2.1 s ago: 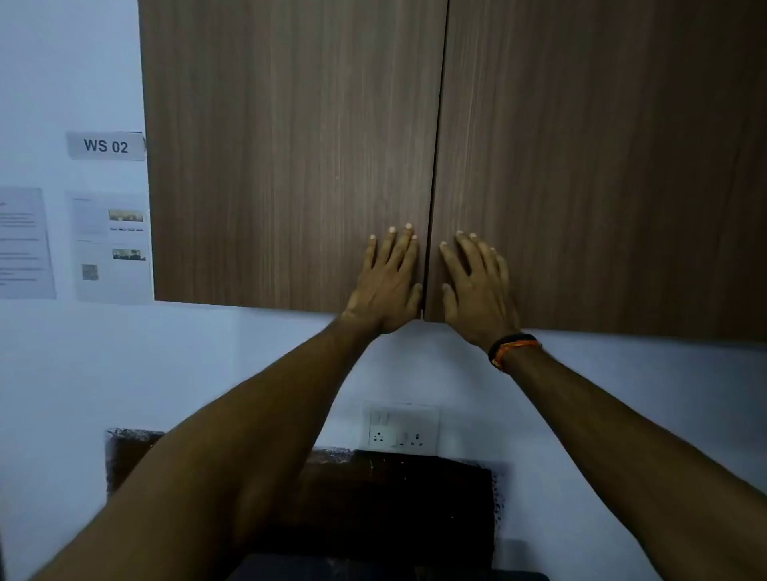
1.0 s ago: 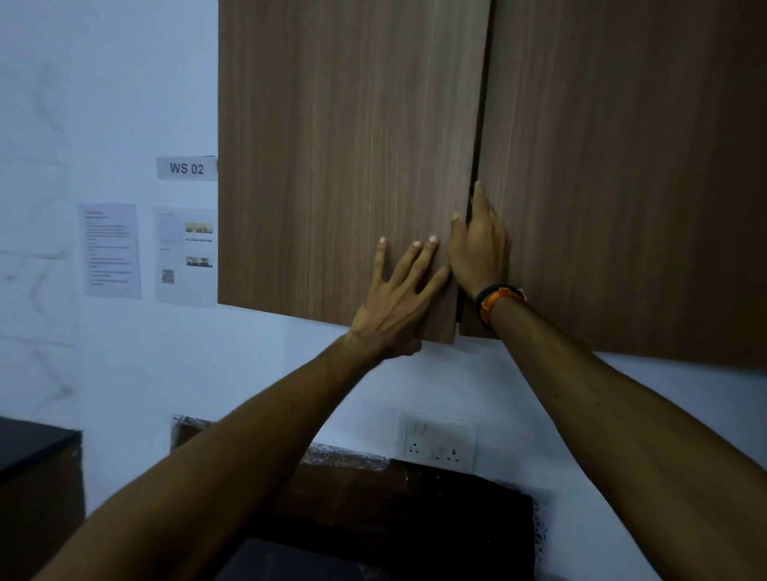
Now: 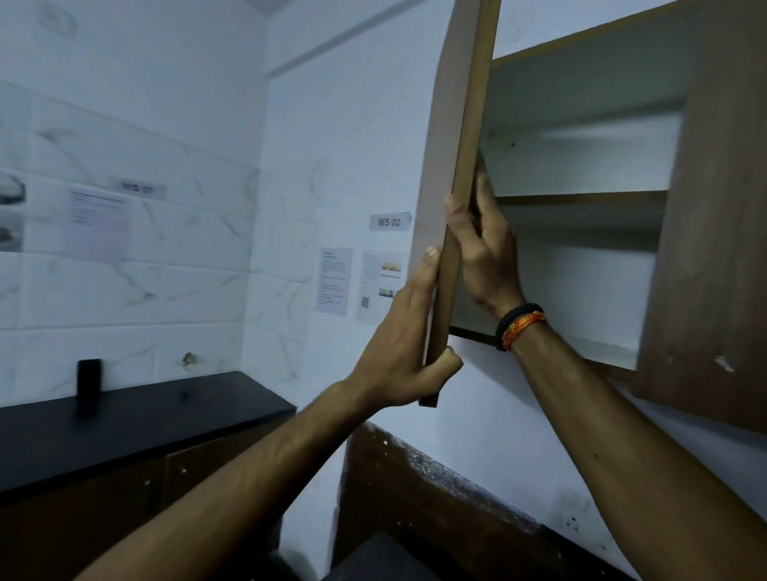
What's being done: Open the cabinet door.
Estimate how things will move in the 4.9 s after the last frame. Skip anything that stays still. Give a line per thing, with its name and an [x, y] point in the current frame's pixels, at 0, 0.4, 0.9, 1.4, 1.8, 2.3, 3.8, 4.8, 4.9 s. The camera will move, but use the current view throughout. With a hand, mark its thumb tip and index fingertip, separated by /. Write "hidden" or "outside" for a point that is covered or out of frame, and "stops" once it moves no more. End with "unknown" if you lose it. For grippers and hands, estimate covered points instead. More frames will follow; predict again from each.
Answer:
left wooden cabinet door: [453, 180] [396, 165] [361, 167] [340, 168] [332, 174] [320, 198] stops
right wooden cabinet door: [717, 216] [717, 216] [717, 216] [717, 216] [717, 216] [717, 216] outside outside outside
left hand: [451, 343]/[433, 254] [339, 323]/[331, 254] [275, 321]/[252, 256] [256, 337]/[243, 283] [277, 334]/[257, 281] [397, 341]/[394, 302] [675, 355]/[669, 341] outside outside
right hand: [453, 198]/[476, 158] [340, 188]/[378, 143] [280, 221]/[291, 174] [286, 271]/[283, 225] [303, 275]/[295, 232] [468, 285]/[459, 264] [634, 288]/[720, 230] outside outside

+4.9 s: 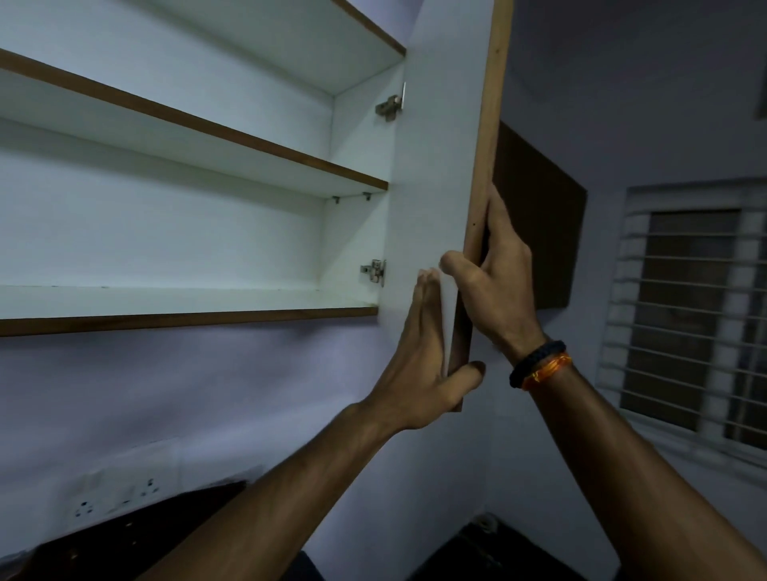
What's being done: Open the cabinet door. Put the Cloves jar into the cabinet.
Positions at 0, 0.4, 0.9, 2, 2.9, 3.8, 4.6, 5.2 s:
right wooden cabinet door: [449, 180] [487, 179] [506, 180] [517, 202] [395, 300] hidden hidden hidden
left hand: [481, 364]/[435, 270] [562, 376]/[497, 279] [612, 383]/[547, 287] [501, 376]/[491, 305] [182, 468]/[167, 399] outside outside outside
right hand: [444, 254]/[481, 179] [524, 261]/[569, 191] [570, 279]/[572, 232] [507, 282]/[514, 240] [217, 405]/[205, 371] outside outside outside

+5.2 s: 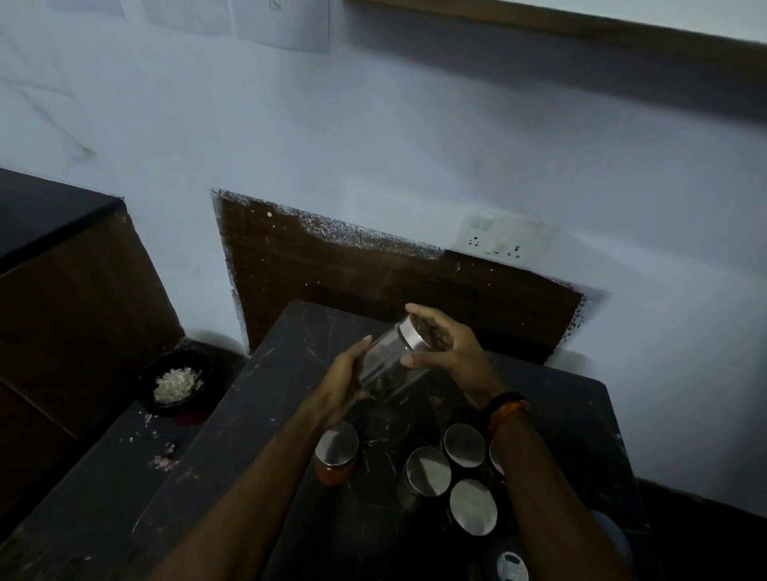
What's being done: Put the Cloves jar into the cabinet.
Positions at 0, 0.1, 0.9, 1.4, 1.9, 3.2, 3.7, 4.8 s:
glass jar of cloves: [394, 357] [400, 349] [462, 263] [508, 69] outside outside outside outside
left hand: [371, 340]/[390, 350] [376, 334]/[404, 344] [462, 295]/[445, 242] [496, 125]/[480, 44] outside outside/[405, 1] outside/[401, 5] [430, 33]/outside
right hand: [402, 361]/[408, 309] [414, 348]/[418, 299] [479, 224]/[468, 220] [539, 1]/[516, 13] outside outside outside outside

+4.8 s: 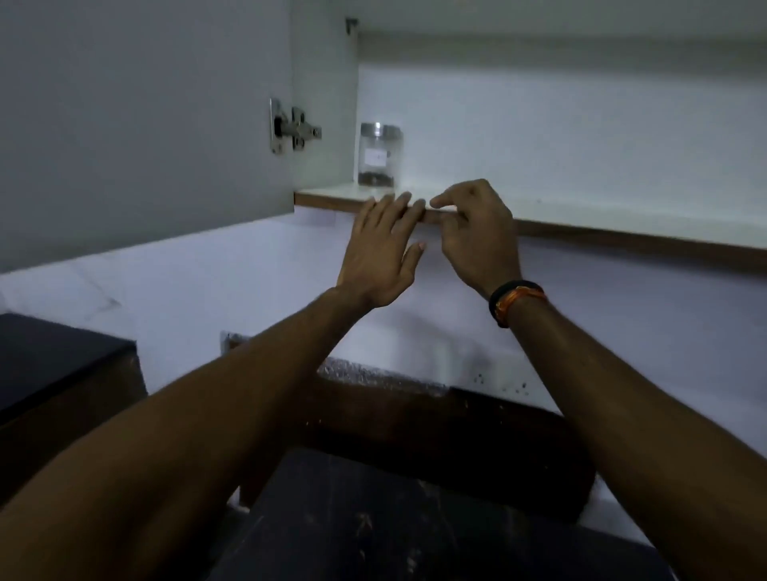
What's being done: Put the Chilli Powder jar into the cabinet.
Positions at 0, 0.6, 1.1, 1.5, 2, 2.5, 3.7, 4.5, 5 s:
jar of red chilli powder: outside outside outside outside outside [415, 550] [495, 332] [520, 173] [473, 170]
left hand: [417, 244]/[415, 210] [354, 558]/[361, 561] outside outside outside outside/[388, 531] [480, 374]/[460, 318] [449, 222]/[435, 206] [449, 221]/[442, 204]
right hand: [455, 218]/[438, 205] [383, 580]/[366, 566] outside outside outside/[373, 538] [424, 519]/[451, 472] [508, 289]/[510, 264] [526, 125]/[538, 117] [466, 134]/[478, 133]

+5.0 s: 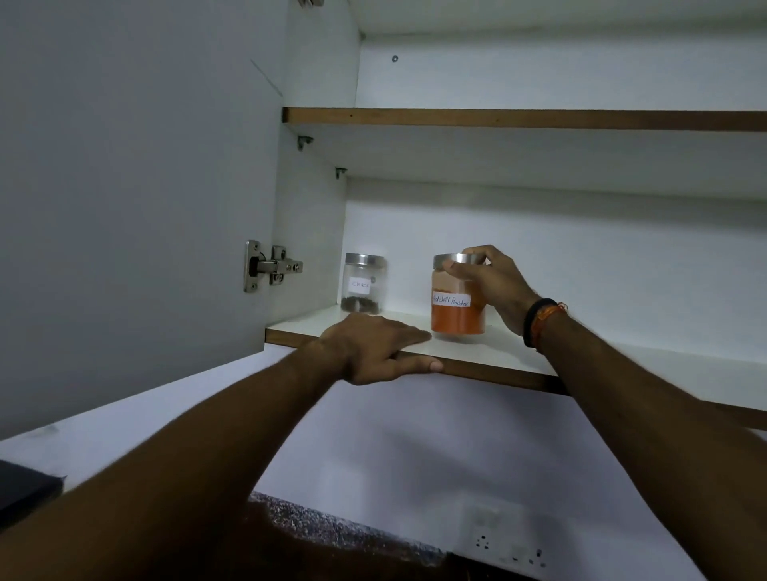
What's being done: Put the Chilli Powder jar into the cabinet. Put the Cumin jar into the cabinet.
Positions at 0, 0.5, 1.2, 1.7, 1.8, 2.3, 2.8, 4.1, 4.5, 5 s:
jar of red chilli powder: [458, 296] [427, 293] [411, 289] stops
left hand: [434, 358]/[427, 333] [433, 354]/[426, 333] [427, 354]/[421, 332] [429, 353]/[422, 331] [430, 351]/[424, 329] [441, 411]/[431, 349] outside outside outside outside
right hand: [448, 265]/[460, 262] [421, 271]/[431, 262] [403, 268]/[416, 260] [420, 262]/[434, 253] [426, 268]/[436, 266] [507, 361]/[501, 363] outside outside outside outside

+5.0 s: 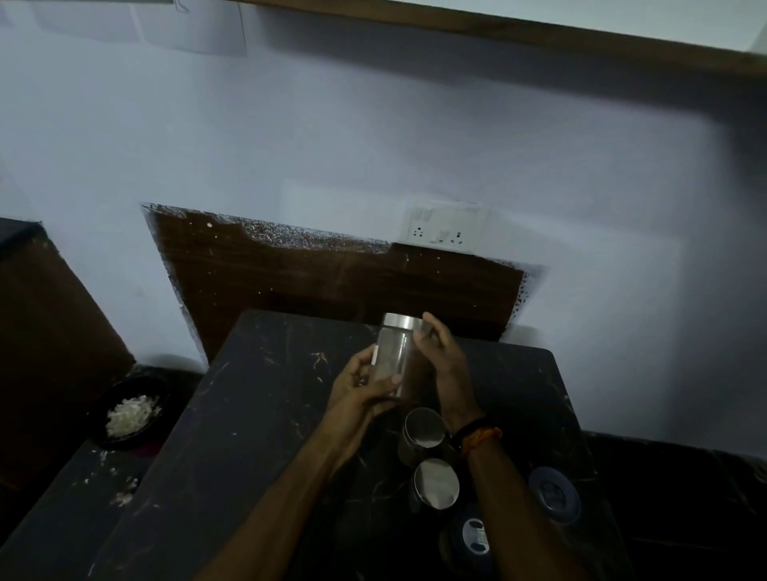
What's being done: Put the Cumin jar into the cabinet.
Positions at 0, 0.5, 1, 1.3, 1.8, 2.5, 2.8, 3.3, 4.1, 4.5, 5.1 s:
jar of brown spice (cumin): [399, 357] [426, 332] [455, 280] [486, 182] [530, 49] outside outside outside outside outside outside
left hand: [400, 378]/[387, 347] [415, 364]/[406, 316] [454, 325]/[423, 262] [478, 240]/[452, 165] [514, 135]/[487, 32] [460, 33]/outside [456, 31]/[460, 0] [457, 29]/outside stops
right hand: [414, 335]/[423, 314] [454, 313]/[442, 299] [486, 253]/[452, 254] [522, 156]/[476, 160] [538, 6]/[519, 12] outside outside outside outside outside outside

